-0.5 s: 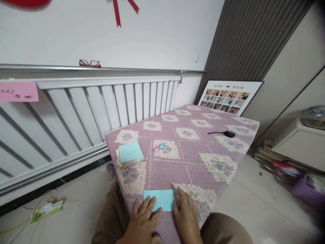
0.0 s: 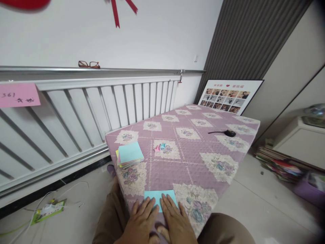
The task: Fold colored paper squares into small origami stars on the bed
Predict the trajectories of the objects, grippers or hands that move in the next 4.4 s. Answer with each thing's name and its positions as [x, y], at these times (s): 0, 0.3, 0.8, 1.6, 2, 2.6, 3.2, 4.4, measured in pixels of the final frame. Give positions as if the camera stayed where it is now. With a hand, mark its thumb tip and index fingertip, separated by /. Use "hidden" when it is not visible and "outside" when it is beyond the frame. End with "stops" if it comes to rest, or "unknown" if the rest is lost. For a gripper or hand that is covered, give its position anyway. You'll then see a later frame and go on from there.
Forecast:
light blue origami paper sheet: [160, 201] [161, 201] [160, 199] [160, 214] [161, 216] [162, 207] stops
left hand: [153, 238]/[159, 209] [145, 219]/[152, 202] [148, 208]/[153, 201] [143, 221]/[152, 208] [148, 227]/[158, 219] [152, 212]/[153, 217] [153, 208]/[151, 215] [153, 211]/[160, 197]
right hand: [160, 226]/[158, 200] [172, 215]/[172, 197] [159, 211]/[157, 206] [170, 217]/[163, 214] [173, 221]/[165, 218] [168, 214]/[167, 215] [167, 208]/[171, 216] [169, 206]/[170, 206]

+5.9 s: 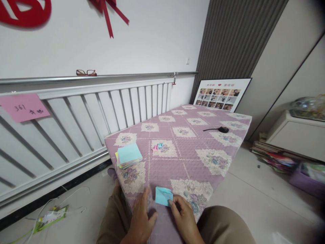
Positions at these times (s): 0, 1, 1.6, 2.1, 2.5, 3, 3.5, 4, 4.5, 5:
light blue origami paper sheet: [164, 197] [162, 206] [161, 206] [162, 202] stops
left hand: [150, 213]/[147, 190] [159, 199]/[160, 199] [153, 234]/[157, 213] [147, 215]/[150, 217] [147, 209]/[147, 214] [146, 208]/[145, 214] [145, 209]/[146, 209] [157, 215]/[161, 209] [147, 220]/[154, 211] [145, 223]/[149, 215]
right hand: [170, 200]/[172, 206] [169, 214]/[163, 210] [166, 218]/[161, 214] [163, 216]/[163, 218] [163, 209]/[166, 215] [162, 207]/[166, 213] [162, 207]/[166, 212] [168, 205]/[166, 208] [166, 225]/[161, 213] [169, 222]/[165, 213]

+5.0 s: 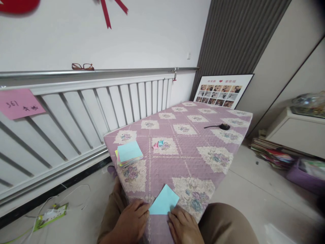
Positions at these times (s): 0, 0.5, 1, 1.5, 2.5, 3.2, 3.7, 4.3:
light blue origami paper sheet: [165, 201] [166, 201] [165, 200] [155, 198] [160, 198] [160, 195] stops
left hand: [147, 223]/[151, 214] [153, 214]/[152, 212] [154, 212]/[152, 210] [142, 182]/[146, 177] [153, 216]/[159, 205] [147, 199]/[147, 203] [148, 196]/[145, 201] [146, 196]/[148, 196]
right hand: [171, 221]/[167, 212] [169, 215]/[170, 215] [167, 212]/[168, 213] [161, 196]/[166, 206] [166, 200]/[164, 205] stops

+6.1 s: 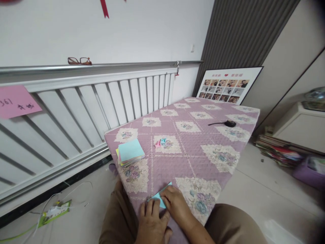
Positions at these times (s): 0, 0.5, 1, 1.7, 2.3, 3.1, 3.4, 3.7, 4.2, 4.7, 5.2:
light blue origami paper sheet: [160, 197] [160, 199] [161, 199] [164, 196] [165, 196] [166, 193] [167, 193] [161, 198] [159, 203] [157, 221] [157, 226]
left hand: [166, 228]/[169, 210] [166, 229]/[170, 211] [156, 227]/[156, 202] [158, 204]/[159, 203] [158, 204]/[158, 202] [143, 183]/[144, 177] [155, 203]/[154, 198] [162, 206]/[161, 210] [158, 210]/[155, 216] [156, 217]/[157, 215] [156, 219]/[157, 219]
right hand: [163, 195]/[161, 199] [163, 194]/[162, 193] [165, 201]/[163, 193] [169, 206]/[167, 199] [169, 207]/[168, 204] [172, 200]/[171, 205] [172, 204]/[172, 212] [164, 216]/[164, 224] [171, 213]/[172, 216] [178, 224]/[176, 221] [178, 226]/[176, 223]

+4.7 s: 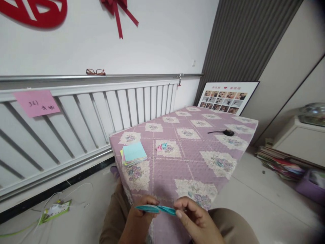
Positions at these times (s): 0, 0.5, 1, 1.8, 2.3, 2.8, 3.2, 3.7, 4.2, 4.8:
light blue origami paper sheet: [157, 209] [158, 213] [157, 214] [163, 214] [164, 215] [165, 215] [162, 217] [167, 222] [176, 235] [176, 234]
left hand: [156, 208]/[157, 207] [156, 208]/[157, 209] [156, 209]/[157, 209] [159, 212]/[161, 213] [160, 221]/[164, 221] [158, 206]/[160, 201] [156, 206]/[157, 200] [161, 220]/[163, 201] [163, 232]/[180, 213] [165, 242]/[170, 224]
right hand: [175, 209]/[174, 209] [175, 211]/[174, 211] [176, 216]/[175, 215] [177, 211]/[176, 210] [168, 214]/[168, 223] [167, 206]/[171, 214] [168, 217]/[160, 223] [170, 228]/[165, 236] [172, 236]/[173, 243] [174, 243]/outside

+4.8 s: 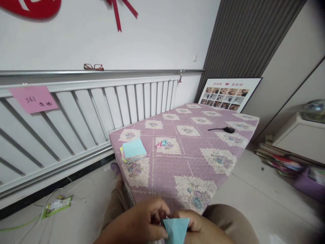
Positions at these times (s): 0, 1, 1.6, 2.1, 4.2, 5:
light blue origami paper sheet: [176, 230] [169, 215] [169, 201] [171, 202] [186, 154] [185, 147]
left hand: [165, 238]/[170, 220] [165, 228]/[168, 225] [169, 216]/[169, 201] [172, 211]/[171, 210] unknown
right hand: [173, 239]/[174, 240] [175, 220]/[174, 224] [174, 213]/[176, 220] [175, 205]/[175, 210] [186, 149]/[185, 153] [185, 146]/[183, 148]

